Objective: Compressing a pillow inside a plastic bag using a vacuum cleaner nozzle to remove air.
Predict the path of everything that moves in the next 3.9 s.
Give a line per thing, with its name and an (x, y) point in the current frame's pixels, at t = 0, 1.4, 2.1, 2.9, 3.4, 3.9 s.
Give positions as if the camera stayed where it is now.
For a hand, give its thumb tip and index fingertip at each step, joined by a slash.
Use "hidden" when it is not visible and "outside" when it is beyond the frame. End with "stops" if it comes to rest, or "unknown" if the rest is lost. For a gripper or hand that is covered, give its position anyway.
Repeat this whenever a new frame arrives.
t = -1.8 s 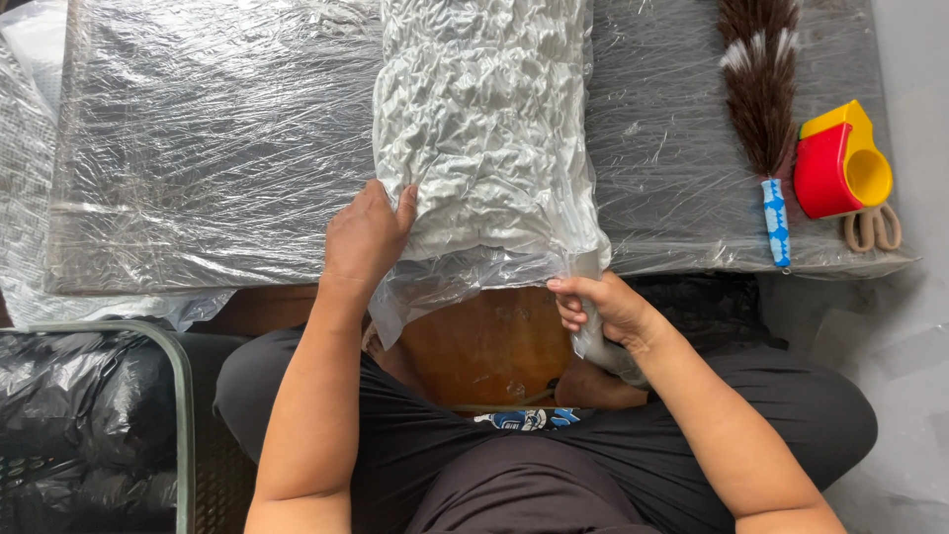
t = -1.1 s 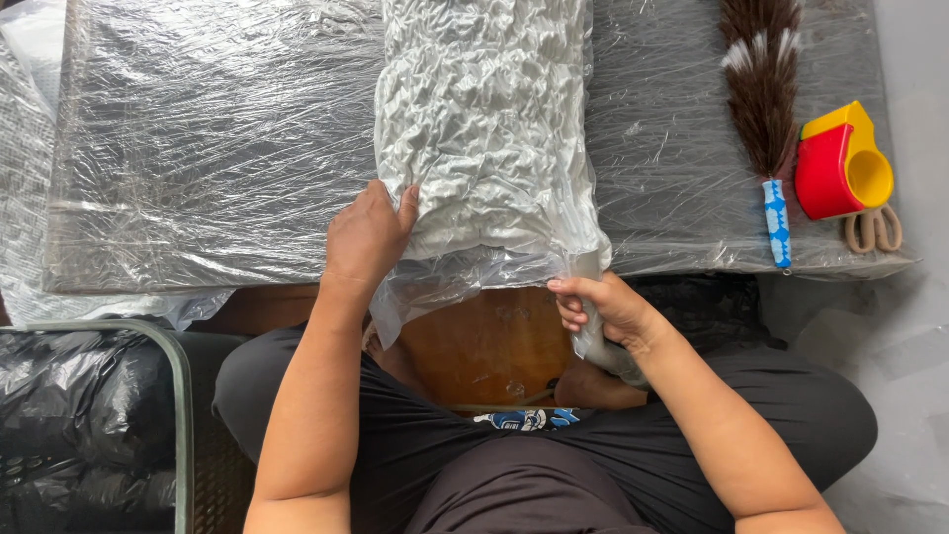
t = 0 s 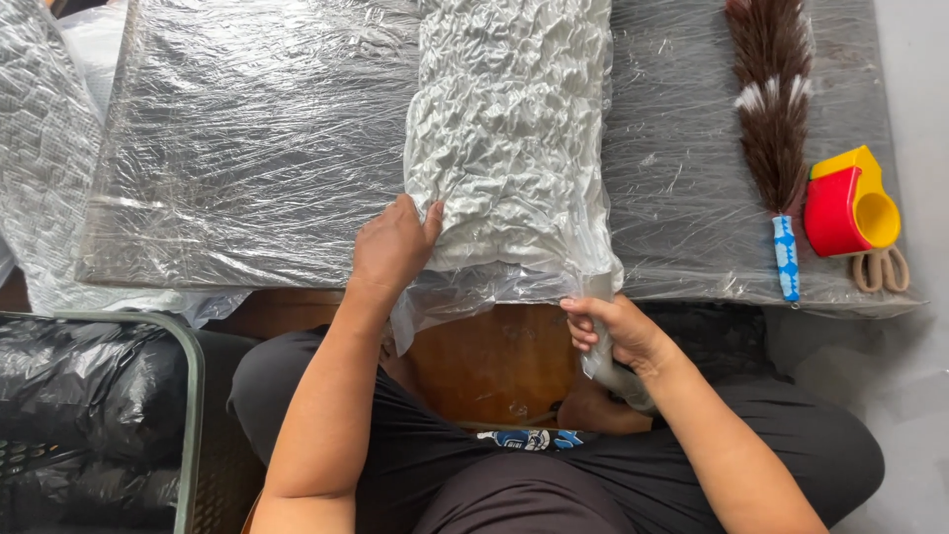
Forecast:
left hand: (443, 205)/(410, 225) (442, 209)/(408, 227) (524, 133)/(491, 78) (552, 114)/(514, 108) (566, 89)/(539, 39) (574, 77)/(534, 47)

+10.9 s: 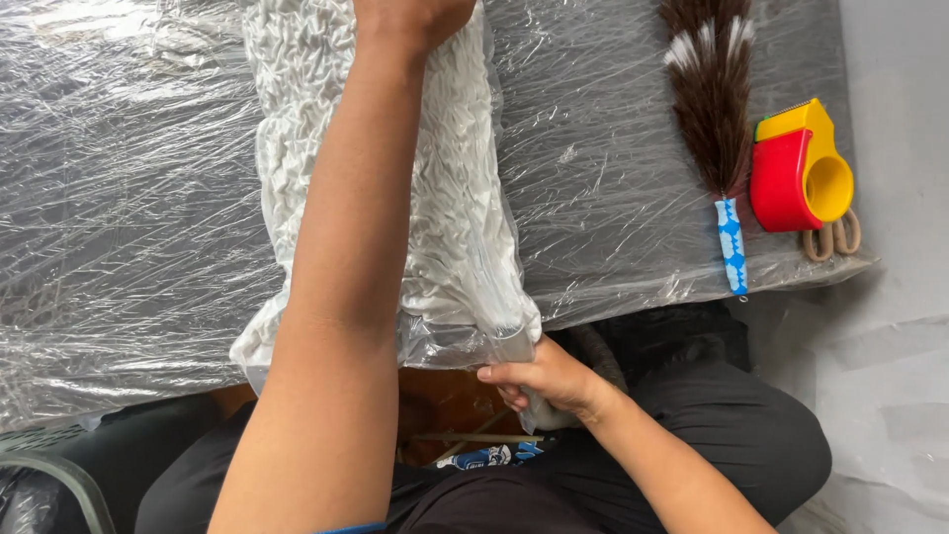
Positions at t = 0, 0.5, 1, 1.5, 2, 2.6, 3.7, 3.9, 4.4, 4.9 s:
white pillow in clear plastic bag: (400, 156) (405, 150) (398, 150) (401, 172) (407, 184) (412, 187) (408, 193) stops
gray vacuum nozzle with hose: (526, 390) (530, 388) (530, 394) (538, 409) (540, 409) (543, 417) stops
right hand: (476, 374)/(505, 385) (480, 368)/(509, 380) (489, 378)/(502, 379) (498, 387)/(507, 387) (499, 385)/(520, 395) (499, 395)/(519, 403) stops

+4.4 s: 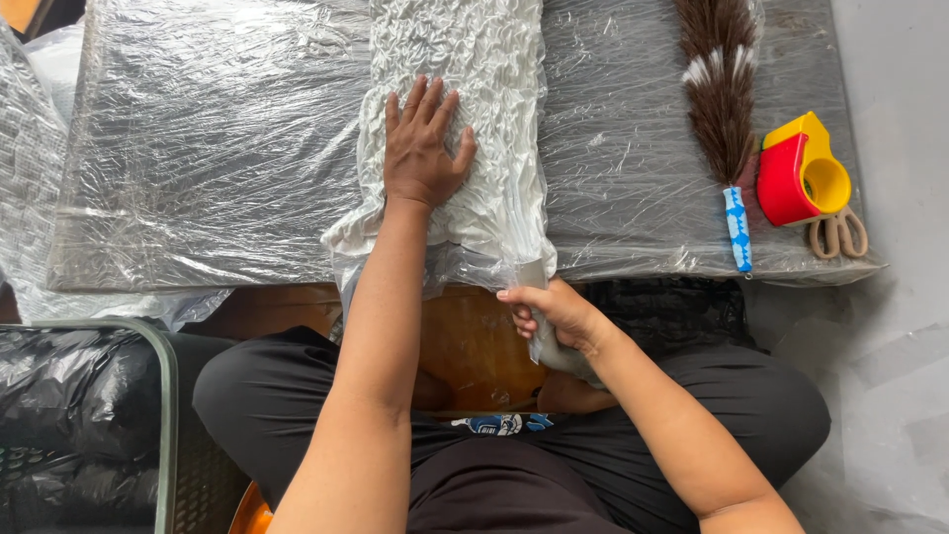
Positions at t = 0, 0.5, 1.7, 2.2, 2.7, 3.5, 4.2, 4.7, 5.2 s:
white pillow in clear plastic bag: (457, 125) (457, 125) (453, 116) (452, 117) (451, 119) (449, 118) (452, 117) (452, 117) (470, 108)
gray vacuum nozzle with hose: (541, 322) (541, 323) (542, 322) (539, 319) (542, 318) (548, 316) (547, 325) (554, 336) (516, 337)
left hand: (467, 130)/(453, 92) (467, 130)/(454, 92) (532, 348)/(519, 337) (544, 326)/(538, 306) (551, 324)/(532, 308) (576, 353)/(556, 338) (576, 367)/(558, 348) (580, 387)/(562, 364) (536, 367)/(527, 356)
right hand: (505, 297)/(519, 306) (505, 298)/(517, 304) (502, 290)/(524, 302) (501, 290)/(526, 305) (502, 283)/(529, 304) (512, 262)/(528, 279) (518, 240)/(525, 259) (519, 229)/(531, 253) (553, 221)/(566, 238)

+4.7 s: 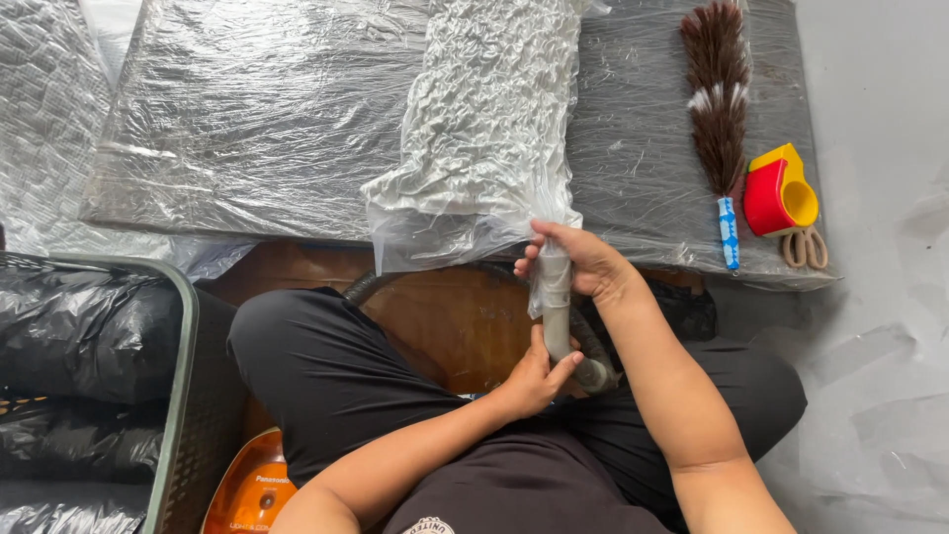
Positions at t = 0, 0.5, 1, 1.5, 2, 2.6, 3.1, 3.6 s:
white pillow in clear plastic bag: (492, 107) (504, 105) (505, 106) (509, 107) (507, 128) (537, 124) (528, 160) (518, 197)
gray vacuum nozzle with hose: (556, 319) (513, 325) (481, 306) (506, 283) (537, 277) (578, 268) stops
left hand: (580, 363)/(562, 344) (535, 348)/(525, 341) (497, 296)/(486, 307) (500, 267)/(494, 279) (521, 255)/(526, 252) (521, 261)/(544, 256) outside outside
right hand: (536, 215)/(547, 236) (564, 213)/(574, 229) (587, 237)/(593, 246) (593, 227)/(599, 236) (592, 225)/(600, 237) (626, 210)/(640, 213) unknown

